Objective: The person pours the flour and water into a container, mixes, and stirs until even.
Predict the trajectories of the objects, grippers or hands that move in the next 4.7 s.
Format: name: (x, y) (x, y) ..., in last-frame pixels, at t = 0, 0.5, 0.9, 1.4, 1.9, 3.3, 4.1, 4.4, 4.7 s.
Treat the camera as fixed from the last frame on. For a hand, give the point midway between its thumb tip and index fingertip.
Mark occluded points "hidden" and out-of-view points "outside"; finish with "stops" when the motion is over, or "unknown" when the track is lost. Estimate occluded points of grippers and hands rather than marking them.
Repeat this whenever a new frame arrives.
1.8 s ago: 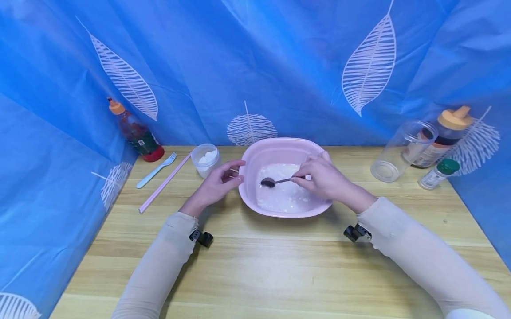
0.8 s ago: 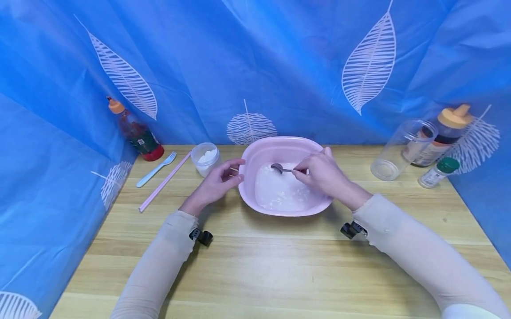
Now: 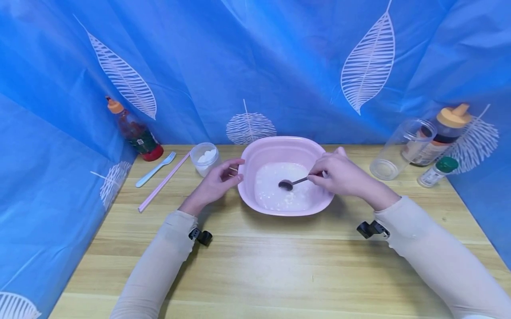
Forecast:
dark metal spoon: (298, 182) (291, 170) (281, 185) (310, 186) (312, 192) (309, 189) (304, 165) (306, 185) (288, 187)
right hand: (310, 181) (300, 173) (295, 185) (322, 179) (321, 183) (320, 179) (314, 162) (318, 176) (302, 179)

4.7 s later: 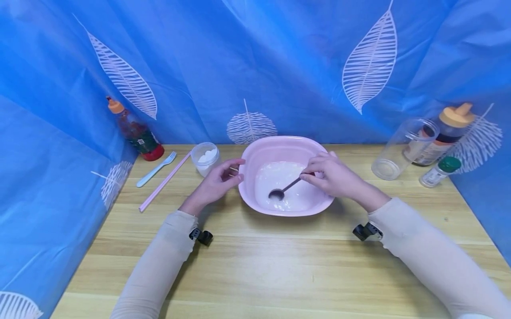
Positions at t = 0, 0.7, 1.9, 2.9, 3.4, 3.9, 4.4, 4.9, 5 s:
dark metal spoon: (288, 187) (317, 173) (282, 172) (288, 190) (306, 184) (286, 182) (296, 183) (279, 178) (282, 173)
right hand: (303, 179) (328, 166) (297, 174) (305, 182) (319, 176) (302, 176) (311, 175) (295, 172) (298, 168)

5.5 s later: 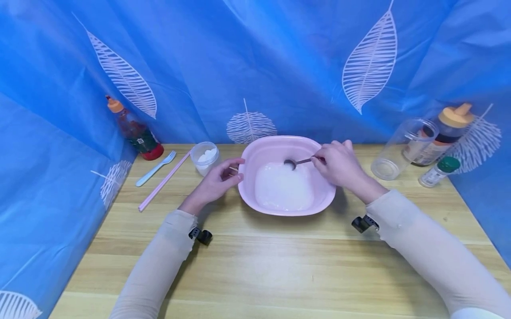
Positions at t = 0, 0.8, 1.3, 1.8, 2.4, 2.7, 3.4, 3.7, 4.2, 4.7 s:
dark metal spoon: (302, 162) (291, 193) (276, 183) (297, 164) (310, 187) (286, 186) (308, 164) (313, 173) (292, 166) (318, 175)
right hand: (313, 160) (304, 187) (292, 180) (309, 165) (324, 178) (302, 181) (321, 164) (326, 171) (307, 165) (331, 171)

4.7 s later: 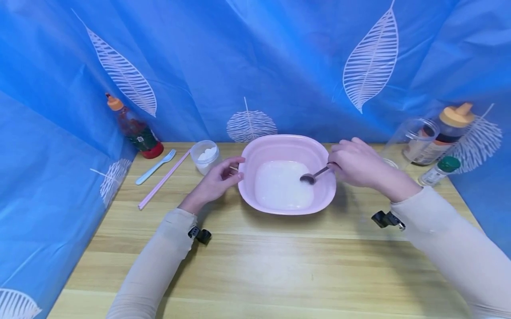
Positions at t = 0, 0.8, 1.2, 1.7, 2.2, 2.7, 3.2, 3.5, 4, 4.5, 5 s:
dark metal spoon: (318, 174) (304, 162) (309, 178) (295, 179) (303, 171) (291, 182) (303, 173) (291, 182) (302, 171) (278, 182) (293, 161)
right hand: (332, 170) (319, 160) (324, 171) (311, 171) (319, 164) (308, 172) (320, 166) (309, 172) (318, 165) (295, 174) (305, 160)

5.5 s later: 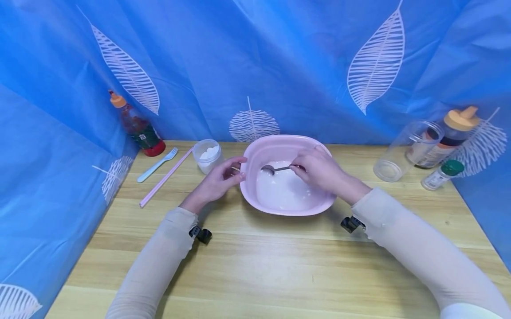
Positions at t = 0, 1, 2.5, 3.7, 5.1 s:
dark metal spoon: (280, 169) (280, 187) (287, 184) (284, 189) (281, 178)
right hand: (293, 170) (298, 185) (306, 179) (303, 186) (297, 179)

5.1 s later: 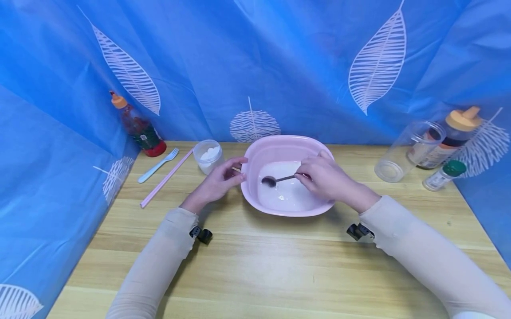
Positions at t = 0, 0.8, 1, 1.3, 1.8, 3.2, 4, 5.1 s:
dark metal spoon: (282, 179) (286, 184) (285, 191) (281, 183) (287, 164) (294, 174) (292, 167) (296, 184)
right hand: (298, 180) (304, 183) (302, 189) (296, 184) (300, 166) (310, 176) (298, 172) (308, 181)

